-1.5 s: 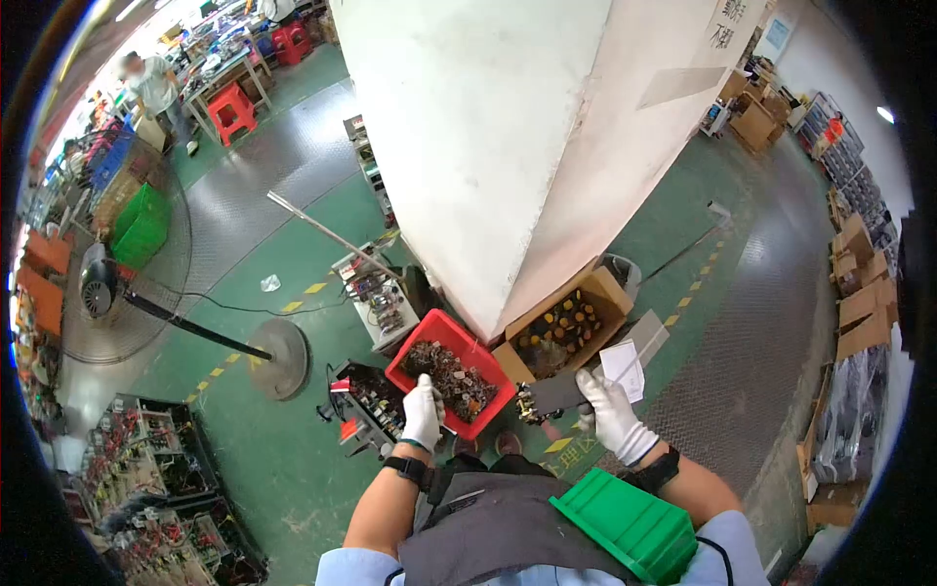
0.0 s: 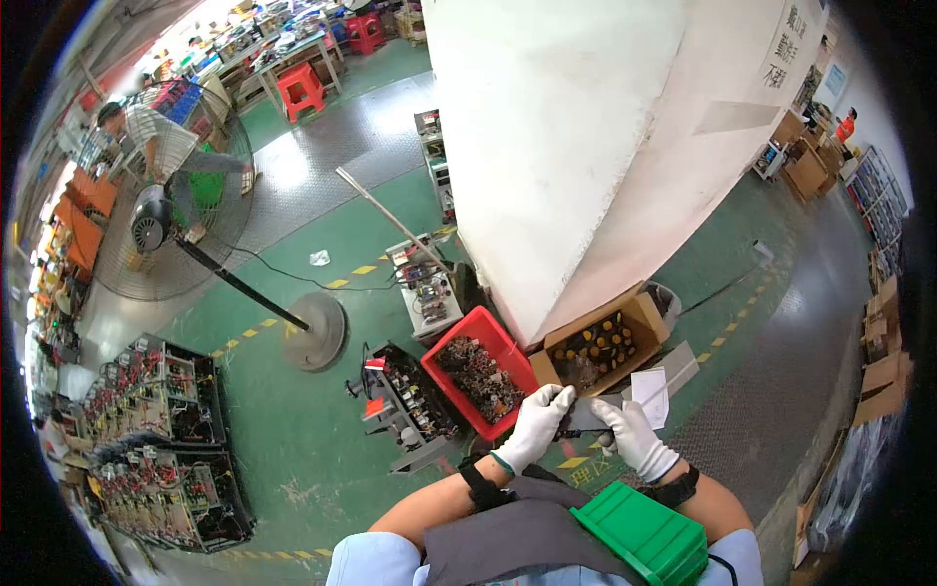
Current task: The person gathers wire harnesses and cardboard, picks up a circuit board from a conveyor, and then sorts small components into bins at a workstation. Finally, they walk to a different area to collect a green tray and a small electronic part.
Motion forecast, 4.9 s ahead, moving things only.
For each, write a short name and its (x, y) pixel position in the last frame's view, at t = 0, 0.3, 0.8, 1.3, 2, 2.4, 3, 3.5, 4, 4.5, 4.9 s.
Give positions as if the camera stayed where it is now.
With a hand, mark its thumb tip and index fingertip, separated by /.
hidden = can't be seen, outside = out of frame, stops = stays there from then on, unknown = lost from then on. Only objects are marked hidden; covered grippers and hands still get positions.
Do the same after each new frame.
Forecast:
green plastic tray: (644, 532) (644, 536) (647, 543) (646, 536) (653, 529) (664, 521) (664, 515) (582, 560) outside (200, 555) (197, 520)
flat gray electronic part: (591, 413) (589, 405) (597, 410) (587, 411) (587, 397) (581, 410) (562, 428) (452, 477) (259, 541) (196, 423) (192, 394)
left hand: (569, 389)/(571, 401) (502, 375)/(511, 391) (492, 357)/(492, 358) (560, 383)/(548, 405) (577, 371)/(565, 362) (553, 374)/(559, 394) (508, 403)/(527, 411) (442, 566)/(450, 539) outside (214, 579)/(202, 578) (194, 538)/(191, 532)
right hand: (596, 404)/(592, 421) (599, 407)/(593, 419) (615, 407)/(602, 418) (596, 410)/(589, 423) (599, 399)/(578, 410) (585, 423)/(582, 444) (578, 428)/(573, 449) (465, 477)/(464, 492) (258, 540)/(273, 550) (188, 420)/(200, 427) (186, 387)/(193, 396)

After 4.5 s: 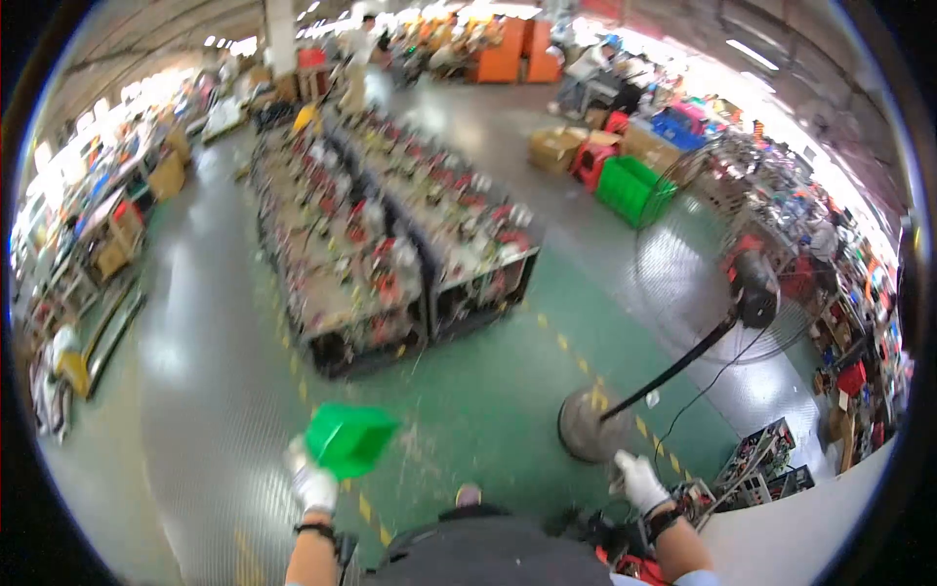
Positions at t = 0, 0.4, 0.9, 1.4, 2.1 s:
green plastic tray: (348, 438) (374, 383) (528, 139) (604, 156) (665, 178)
flat gray electronic part: (618, 469) (592, 398) (594, 249) (616, 250) hidden
left hand: (318, 465)/(304, 441) (343, 382)/(343, 366) (507, 145)/(511, 127) (580, 147)/(580, 145) (655, 166)/(659, 171)
right hand: (617, 456)/(610, 470) (594, 384)/(587, 396) (593, 247)/(589, 264) (615, 245)/(613, 260) (689, 177)/(689, 182)

